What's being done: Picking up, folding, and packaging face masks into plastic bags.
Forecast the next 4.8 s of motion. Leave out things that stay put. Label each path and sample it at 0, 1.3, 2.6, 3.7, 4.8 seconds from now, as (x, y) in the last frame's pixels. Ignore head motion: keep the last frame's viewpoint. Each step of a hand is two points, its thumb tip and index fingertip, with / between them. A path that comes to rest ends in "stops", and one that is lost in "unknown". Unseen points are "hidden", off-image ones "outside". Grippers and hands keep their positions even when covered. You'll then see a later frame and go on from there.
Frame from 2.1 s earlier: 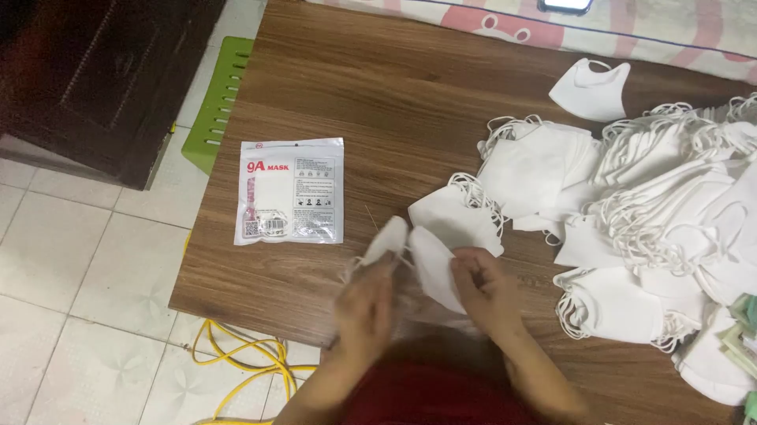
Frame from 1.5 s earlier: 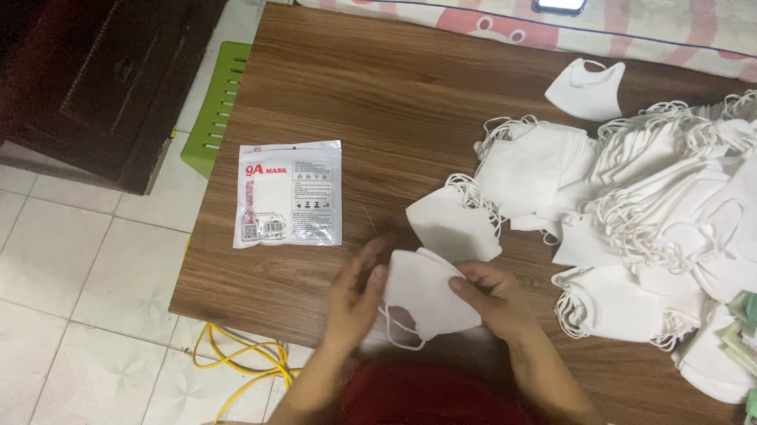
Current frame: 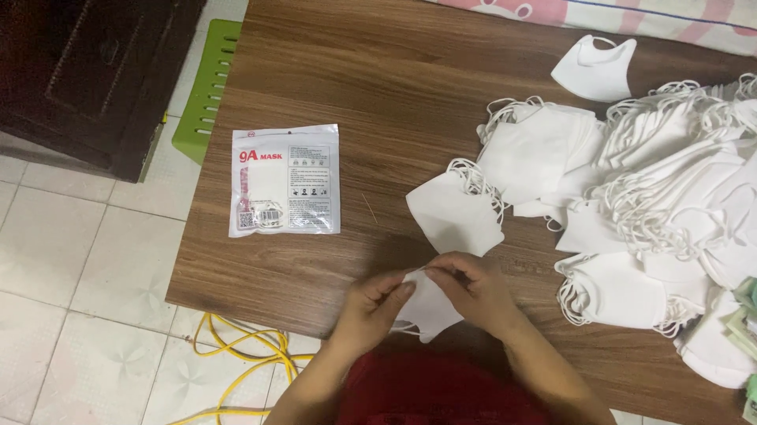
stack of white face masks: (423, 301) (364, 244) (378, 244) (409, 279) (389, 264)
white face mask: (452, 215) (452, 215) (453, 293) (420, 285) hidden
left hand: (410, 288)/(422, 276) (345, 261)/(347, 245) (354, 256)/(357, 240) (395, 263)/(399, 254) (359, 262)/(354, 238)
right hand: (430, 273)/(428, 274) (436, 231)/(438, 225) (484, 263)/(479, 261) (441, 255)/(434, 257) (447, 237)/(444, 224)

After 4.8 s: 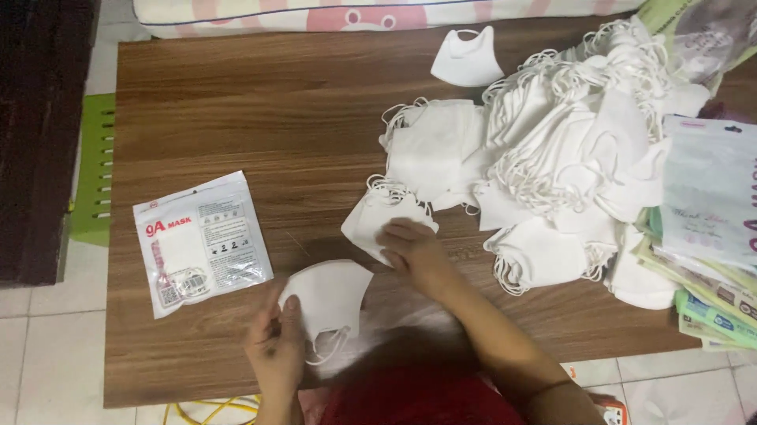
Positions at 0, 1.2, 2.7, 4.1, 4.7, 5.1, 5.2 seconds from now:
stack of white face masks: (325, 297) (318, 294) (304, 291) (309, 290) (301, 288) (356, 290) (358, 289)
white face mask: hidden hidden hidden (389, 225) (387, 236) (360, 291) (362, 291)
left hand: (294, 304)/(283, 282) (291, 294)/(292, 283) (275, 299)/(285, 293) (284, 299)/(283, 286) (276, 299)/(277, 285) (320, 279)/(332, 273) (335, 277)/(334, 264)
right hand: (380, 252)/(374, 240) (380, 267)/(373, 237) (411, 237)/(403, 227) (375, 262)/(376, 238) (413, 234)/(408, 224) (376, 258)/(372, 263) (367, 256)/(363, 262)

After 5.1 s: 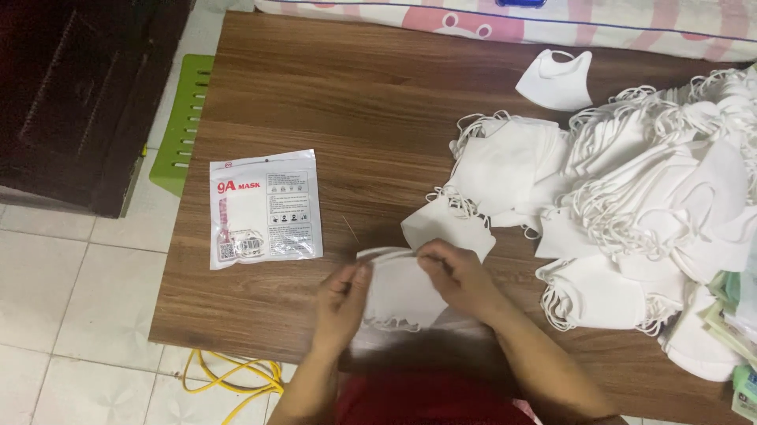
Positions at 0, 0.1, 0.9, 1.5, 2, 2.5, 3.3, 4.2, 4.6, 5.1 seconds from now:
stack of white face masks: (399, 287) (400, 287) (399, 280) (396, 278) (408, 325) (422, 346) (380, 320) (417, 305) (404, 299) (410, 308)
white face mask: (447, 230) (447, 230) (447, 230) (447, 230) (447, 230) (447, 230) (454, 230) (427, 319) hidden hidden
left hand: (367, 269)/(378, 266) (380, 271)/(380, 258) (369, 269)/(370, 256) (366, 264)/(370, 263) (379, 299)/(389, 300) (413, 350)/(424, 349) (369, 333)/(369, 315) (408, 305)/(413, 302) (384, 295)/(388, 288) (379, 299)/(395, 307)
right hand: (424, 260)/(418, 264) (415, 257)/(409, 261) (530, 45)/outside (445, 173)/(442, 152) (421, 309)/(426, 274) (443, 318)/(437, 303) (458, 265)/(459, 251) (457, 307)/(450, 309) (451, 293)/(455, 256) (490, 270)/(482, 246)

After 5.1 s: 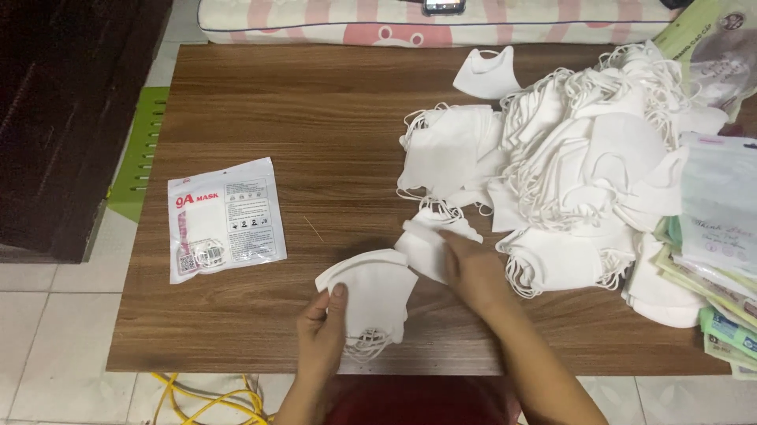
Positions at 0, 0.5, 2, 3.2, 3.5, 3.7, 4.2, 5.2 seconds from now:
stack of white face masks: (371, 295) (374, 292) (363, 285) (396, 318) (376, 295) stops
white face mask: (428, 248) (418, 308) hidden hidden hidden hidden hidden hidden
white face mask: hidden (441, 240) (441, 240) (406, 325) hidden hidden hidden hidden
left hand: (339, 289)/(357, 296) (357, 287)/(367, 285) (336, 291)/(343, 286) (382, 309)/(393, 307) (356, 301)/(362, 289) (351, 298)/(356, 290) stops
right hand: (448, 252)/(439, 231) (441, 279)/(435, 281) (434, 268)/(427, 246) (412, 302)/(404, 299) (425, 294)/(437, 263) (428, 295)/(433, 263) (463, 263)/(460, 255) (455, 273)/(448, 266)

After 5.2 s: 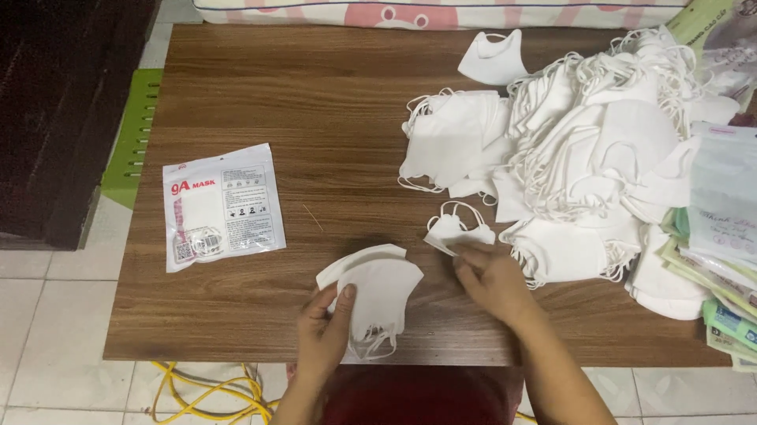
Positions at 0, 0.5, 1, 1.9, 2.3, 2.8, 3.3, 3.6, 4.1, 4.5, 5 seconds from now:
stack of white face masks: (375, 290) (374, 292) (394, 313) (374, 292) (390, 291) (429, 291) (444, 266) (432, 260) (444, 251) (460, 238) (460, 238)
white face mask: (452, 240) (448, 303) (408, 321) hidden hidden hidden hidden hidden hidden hidden hidden
white face mask: hidden (454, 249) (454, 249) (462, 238) (489, 242) (435, 297) hidden hidden hidden hidden hidden
left hand: (350, 289)/(359, 280) (363, 288)/(370, 281) (388, 306)/(392, 297) (353, 293)/(355, 284) (367, 292)/(378, 283) (416, 270)/(419, 261) (426, 245)/(427, 241) (394, 247)/(401, 241) (364, 256)/(367, 242) (357, 265)/(370, 249) (359, 268)/(369, 257)
right hand: (457, 264)/(449, 257) (482, 285)/(478, 270) (416, 292)/(408, 287) (472, 265)/(471, 256) (515, 245)/(513, 228) (447, 271)/(446, 265) (474, 244)/(479, 233) (456, 246)/(470, 222) (442, 257)/(460, 217) (469, 235)/(481, 224) (489, 232)/(487, 227)

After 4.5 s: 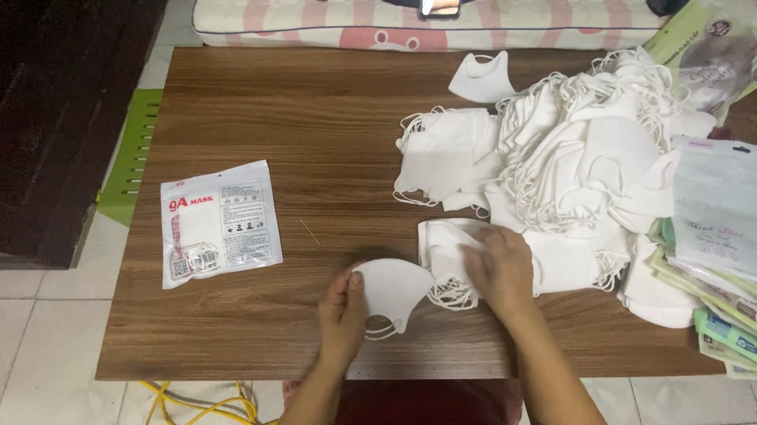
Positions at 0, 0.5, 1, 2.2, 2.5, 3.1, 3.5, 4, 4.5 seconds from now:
white face mask: (393, 289) (391, 289) (382, 290) (403, 309) (407, 304) (409, 296) (401, 294) (391, 281) (383, 277)
white face mask: (457, 250) (461, 250) (451, 292) (412, 314) (417, 308) hidden hidden hidden hidden
white face mask: hidden hidden hidden (460, 246) (460, 246) (460, 246) (460, 246) (454, 246) (440, 287)
left hand: (356, 278)/(367, 263) (357, 282)/(367, 271) (353, 281)/(364, 273) (382, 297)/(393, 285) (392, 296)/(397, 279) (376, 287)/(387, 274) (366, 285)/(378, 274) (362, 282)/(366, 266) (360, 273)/(362, 262)
right hand: (465, 248)/(476, 237) (484, 244)/(482, 239) (481, 268)/(479, 265) (427, 286)/(424, 285) (428, 280)/(426, 281) (447, 257)/(462, 221) (448, 256)/(463, 224) (458, 243)/(465, 234) (447, 270)/(449, 267)

